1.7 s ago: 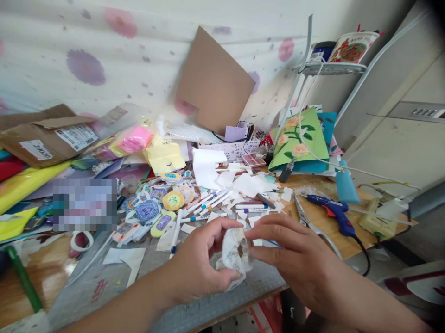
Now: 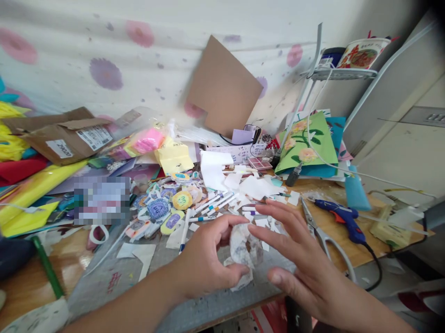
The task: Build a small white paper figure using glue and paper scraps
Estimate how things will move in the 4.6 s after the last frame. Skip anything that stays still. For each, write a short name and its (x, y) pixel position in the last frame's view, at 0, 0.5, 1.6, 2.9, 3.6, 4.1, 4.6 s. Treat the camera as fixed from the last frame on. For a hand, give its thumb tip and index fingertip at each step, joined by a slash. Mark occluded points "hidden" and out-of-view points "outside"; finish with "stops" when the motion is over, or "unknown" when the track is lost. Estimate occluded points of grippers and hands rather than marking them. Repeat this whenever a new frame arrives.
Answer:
white round paper pad: (245, 246) (247, 248) (251, 254) (248, 249) (218, 213) (223, 220) (236, 220)
white round paper pad: (241, 279) (241, 279) (241, 279) (241, 279) (241, 279) (243, 292) (252, 296)
left hand: (246, 271)/(248, 225) (247, 276)/(251, 228) (246, 280)/(255, 230) (258, 278)/(252, 234) (230, 224)/(224, 199) (215, 218)/(237, 210) (242, 234)/(241, 217)
right hand: (265, 278)/(249, 236) (275, 257)/(262, 236) (271, 222)/(272, 223) (266, 265)/(260, 268) (256, 267)/(255, 252) (252, 309)/(234, 277) (261, 249)/(253, 247)

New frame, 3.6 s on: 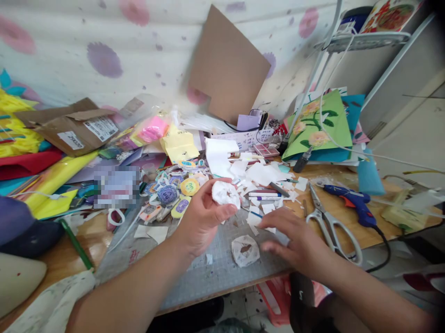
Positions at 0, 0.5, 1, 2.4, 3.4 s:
white round paper pad: (225, 195) (230, 201) (243, 203) (230, 206) (230, 204)
white round paper pad: (245, 251) (250, 267) (259, 270) (240, 206) (245, 201)
left hand: (238, 205)/(230, 183) (223, 199)/(244, 193) (249, 215)/(247, 200) (230, 211)/(247, 199) (229, 201)/(243, 195)
right hand: (263, 245)/(261, 232) (259, 282)/(241, 254) (267, 230)/(259, 228) (246, 201)/(246, 195) (245, 218)/(241, 184)

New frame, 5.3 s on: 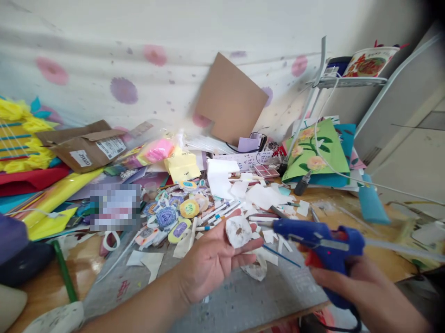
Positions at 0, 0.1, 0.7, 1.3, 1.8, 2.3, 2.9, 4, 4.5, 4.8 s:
white round paper pad: (238, 231) (239, 233) (247, 245) (243, 258) (242, 261) (237, 240) (239, 245) (237, 244) (237, 240) (236, 240)
blue hot glue gun: (327, 246) (326, 247) (319, 256) (308, 256) (311, 261) (330, 268) (320, 278) (328, 287) (336, 288) (336, 286)
left hand: (238, 247)/(240, 214) (239, 263)/(241, 212) (236, 250)/(259, 228) (224, 271)/(238, 250) (230, 270)/(241, 248) (235, 252)/(246, 224) (235, 261)/(246, 226) (233, 261)/(241, 225) (232, 262)/(239, 223) (232, 262)/(238, 223)

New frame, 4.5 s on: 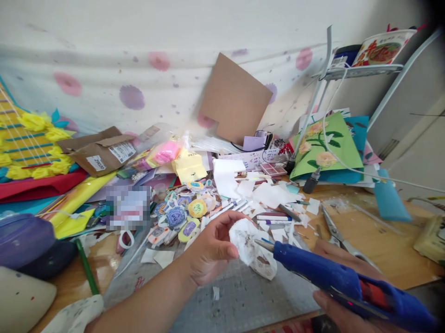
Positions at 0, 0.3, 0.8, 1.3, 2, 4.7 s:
white round paper pad: (245, 240) (243, 239) (246, 245) (246, 245) (246, 243) (235, 226)
left hand: (240, 260)/(247, 222) (240, 260)/(245, 223) (239, 264)/(247, 225) (244, 268)/(248, 225) (245, 265)/(248, 224) (230, 228)/(231, 203)

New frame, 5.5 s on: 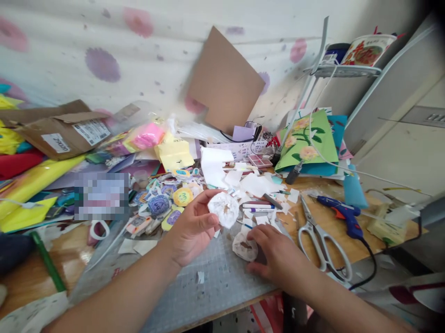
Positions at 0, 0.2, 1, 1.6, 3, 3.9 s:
white round paper pad: (224, 209) (223, 211) (239, 232) (241, 235) (238, 233) (245, 230)
white round paper pad: (245, 245) (243, 245) (275, 225) (268, 231) (248, 238) (249, 230)
left hand: (219, 216)/(222, 192) (219, 218)/(224, 194) (236, 235)/(242, 215) (242, 235)/(242, 219) (245, 238)/(253, 231) (254, 242)/(244, 220)
right hand: (253, 263)/(247, 242) (254, 258)/(246, 242) (286, 238)/(275, 223) (280, 243)/(264, 228) (255, 253)/(245, 238) (253, 227)/(254, 227)

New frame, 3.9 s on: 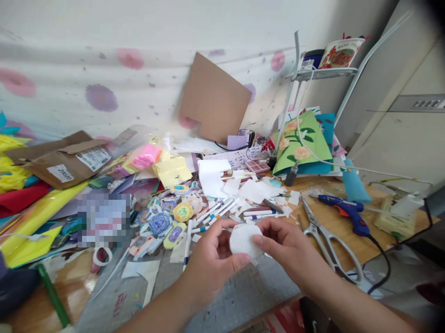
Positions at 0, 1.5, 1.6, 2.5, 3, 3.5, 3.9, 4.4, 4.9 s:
white round paper pad: (245, 241) (236, 244) (235, 241) (239, 266) (253, 294) (254, 295) (246, 277) (246, 268) (243, 247)
white round paper pad: (247, 241) (236, 244) (234, 241) (231, 267) (248, 297) (249, 298) (241, 279) (243, 271) (242, 250)
left hand: (252, 254)/(243, 231) (239, 238)/(238, 235) (237, 236)/(236, 233) (232, 252)/(238, 254) (248, 296)/(248, 280) (247, 301)/(248, 284) (241, 279)/(241, 266) (242, 270)/(239, 260) (245, 248)/(240, 244)
right hand: (252, 237)/(254, 237) (250, 269)/(242, 222) (253, 259)/(246, 225) (277, 252)/(273, 249) (274, 252)/(281, 261) (277, 249)/(285, 262) (280, 247)/(291, 255) (291, 253)/(301, 250) (265, 254)/(263, 234)

